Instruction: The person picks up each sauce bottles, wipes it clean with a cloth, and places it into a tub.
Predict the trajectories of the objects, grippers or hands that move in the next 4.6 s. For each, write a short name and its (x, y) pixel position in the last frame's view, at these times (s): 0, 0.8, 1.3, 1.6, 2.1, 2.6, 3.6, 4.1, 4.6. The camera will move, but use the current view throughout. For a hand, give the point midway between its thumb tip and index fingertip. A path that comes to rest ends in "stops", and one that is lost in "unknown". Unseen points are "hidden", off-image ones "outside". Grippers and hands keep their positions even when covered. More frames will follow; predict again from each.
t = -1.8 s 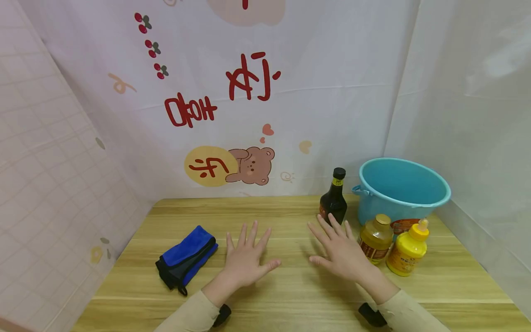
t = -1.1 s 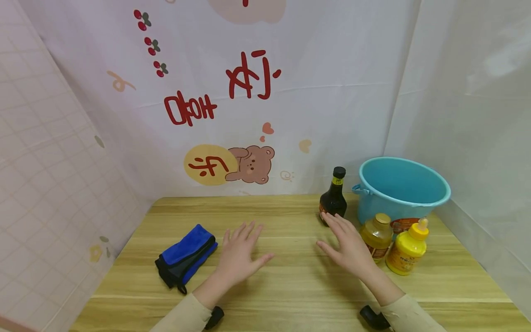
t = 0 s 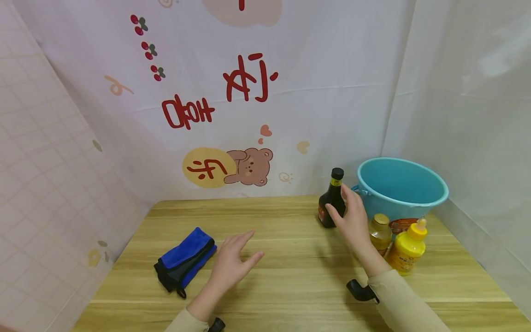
dark soy sauce bottle: (333, 200) (333, 200) (332, 200) (332, 200) (327, 206) (310, 215) (290, 226) stops
left hand: (260, 244) (262, 241) (262, 243) (256, 244) (238, 242) (221, 236) (207, 237) (207, 240) (206, 242)
right hand: (336, 196) (339, 178) (338, 176) (337, 176) (329, 183) (310, 190) (288, 203) stops

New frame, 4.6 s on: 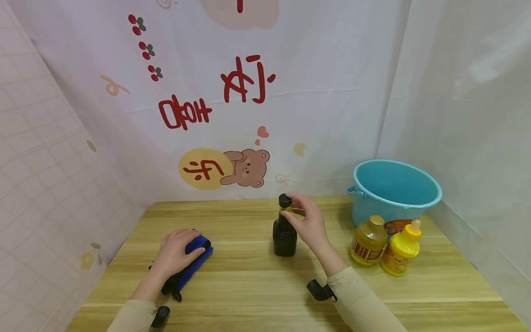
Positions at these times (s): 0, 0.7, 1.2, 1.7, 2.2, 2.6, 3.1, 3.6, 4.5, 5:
blue and black cloth: (182, 264) (182, 262) (182, 262) (192, 260) (219, 250) (239, 237) (261, 222) (268, 230) (262, 244) (260, 247)
left hand: (201, 243) (207, 252) (203, 251) (207, 245) (232, 232) (246, 216) (265, 200) (277, 216) (273, 237) (271, 240)

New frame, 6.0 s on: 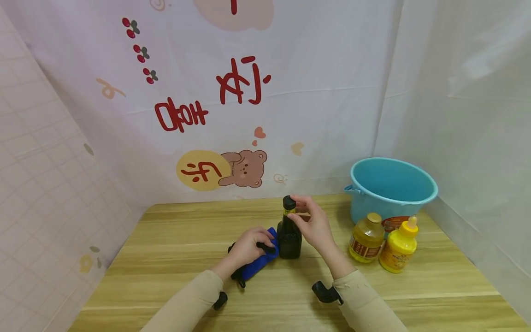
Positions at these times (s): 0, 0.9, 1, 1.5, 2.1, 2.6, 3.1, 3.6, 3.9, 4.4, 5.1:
blue and black cloth: (255, 256) (252, 257) (254, 254) (259, 222) (268, 228) (266, 239) (263, 243) (260, 248) (258, 249) (256, 251) (256, 256)
left hand: (270, 252) (268, 252) (267, 248) (267, 214) (276, 220) (277, 233) (273, 238) (272, 242) (271, 244) (269, 246) (270, 255)

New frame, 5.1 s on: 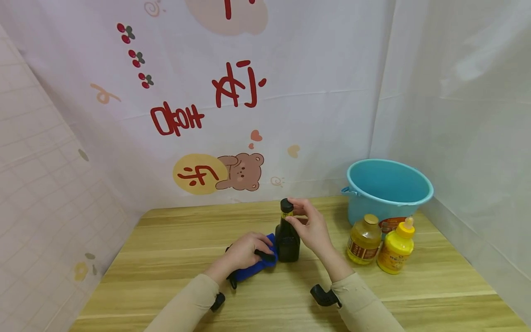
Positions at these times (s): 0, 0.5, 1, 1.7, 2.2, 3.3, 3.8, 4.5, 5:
blue and black cloth: (253, 259) (252, 261) (250, 260) (245, 252) (242, 249) (252, 229) (262, 222) (262, 238) (258, 245)
left hand: (267, 258) (268, 260) (265, 256) (257, 243) (254, 240) (264, 219) (272, 214) (273, 232) (270, 238)

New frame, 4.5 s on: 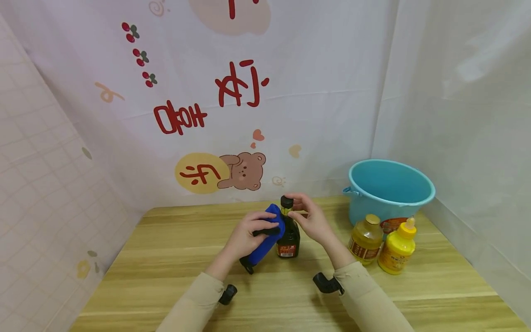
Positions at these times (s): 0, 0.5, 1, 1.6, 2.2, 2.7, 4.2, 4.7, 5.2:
blue and black cloth: (264, 237) (260, 244) (257, 247) (254, 252) (253, 257) (250, 234) (265, 235) (262, 243) (256, 250)
left hand: (274, 231) (272, 238) (269, 241) (267, 248) (270, 257) (264, 231) (276, 228) (274, 237) (269, 244)

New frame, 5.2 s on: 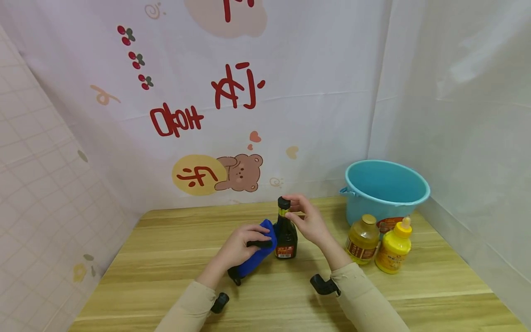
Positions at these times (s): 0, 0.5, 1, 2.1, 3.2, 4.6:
blue and black cloth: (254, 251) (252, 259) (252, 260) (250, 256) (246, 246) (265, 219)
left hand: (266, 245) (265, 255) (266, 258) (263, 249) (254, 235) (273, 210)

